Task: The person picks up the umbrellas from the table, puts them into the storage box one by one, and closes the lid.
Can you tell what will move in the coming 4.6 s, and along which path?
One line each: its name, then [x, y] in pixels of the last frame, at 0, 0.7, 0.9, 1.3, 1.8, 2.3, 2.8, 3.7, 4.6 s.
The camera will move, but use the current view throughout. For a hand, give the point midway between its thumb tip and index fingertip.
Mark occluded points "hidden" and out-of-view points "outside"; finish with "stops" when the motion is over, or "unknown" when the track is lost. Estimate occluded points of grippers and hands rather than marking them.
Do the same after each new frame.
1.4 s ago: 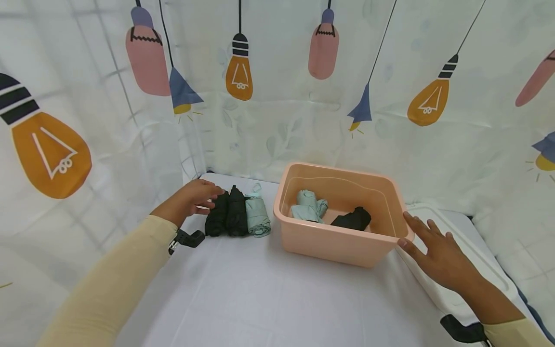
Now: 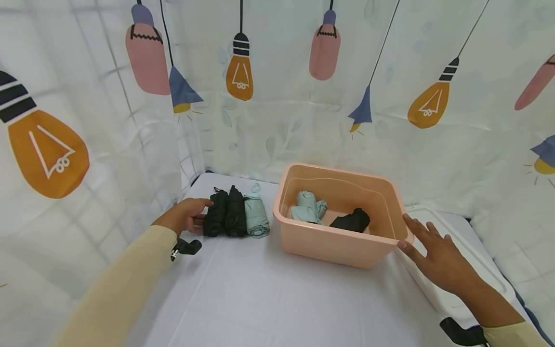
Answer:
black folded umbrella: [216, 214] [216, 216] [216, 217] [216, 217] [214, 221] [212, 213] [211, 204] [231, 193] [255, 184]
left hand: [195, 207] [203, 212] [205, 214] [203, 214] [199, 214] [195, 203] [193, 195] [215, 182] [238, 172]

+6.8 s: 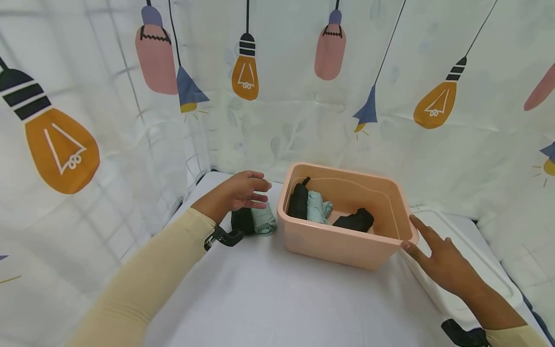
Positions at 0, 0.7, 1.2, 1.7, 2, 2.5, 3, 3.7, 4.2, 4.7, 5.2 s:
black folded umbrella: [243, 220] [243, 220] [243, 220] [244, 212] [243, 213] [242, 213] [240, 215] [236, 211] [242, 200] [248, 191] [256, 188]
left hand: [258, 181] [234, 190] [224, 204] [228, 207] [229, 208] [228, 207] [224, 208] [219, 202] [225, 190] [230, 179] [239, 176]

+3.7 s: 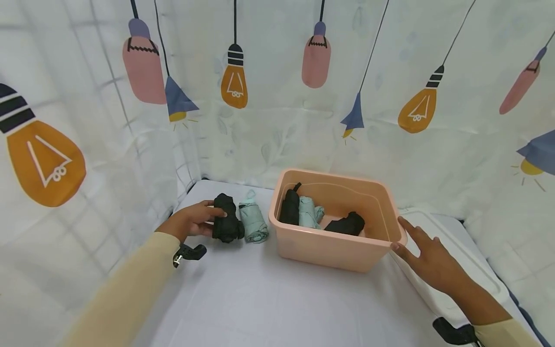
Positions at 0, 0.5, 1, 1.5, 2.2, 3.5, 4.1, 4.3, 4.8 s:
black folded umbrella: [226, 218] [232, 207] [238, 197] [245, 195] [257, 190] [280, 186] [290, 187] [306, 207] [339, 222]
left hand: [210, 210] [216, 197] [221, 187] [230, 183] [241, 177] [266, 172] [276, 172] [273, 171] [251, 180]

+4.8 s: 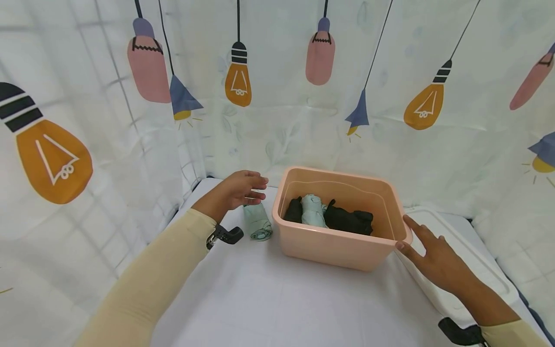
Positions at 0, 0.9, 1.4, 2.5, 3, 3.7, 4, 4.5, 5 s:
mint green folded umbrella: [258, 221] [258, 221] [259, 220] [260, 220] [257, 223] [250, 214] [250, 207] [251, 196] [255, 187]
left hand: [255, 178] [235, 208] [240, 216] [242, 216] [239, 216] [232, 207] [232, 199] [232, 187] [237, 177]

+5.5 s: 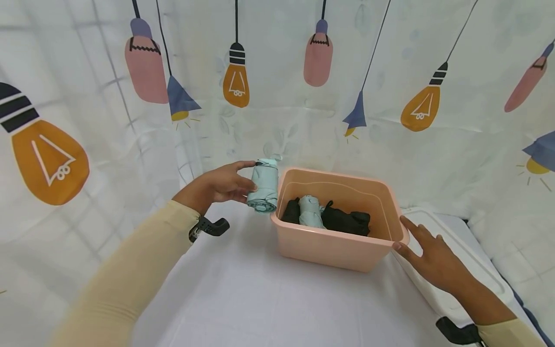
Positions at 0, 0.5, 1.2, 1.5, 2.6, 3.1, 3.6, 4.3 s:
mint green folded umbrella: [264, 185] [277, 187] [298, 208] stops
left hand: [247, 176] [261, 176] [267, 180] [264, 190] [265, 232] stops

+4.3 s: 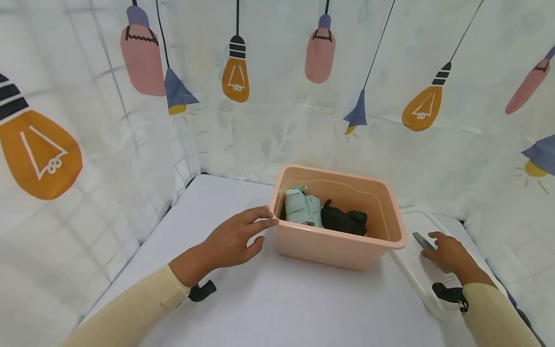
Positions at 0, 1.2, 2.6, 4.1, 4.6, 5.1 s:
white box lid with gray handle: [436, 259] [435, 259] [441, 261] [467, 242] [472, 233] [477, 224]
right hand: [423, 248] [421, 251] [427, 251] [458, 236] unknown

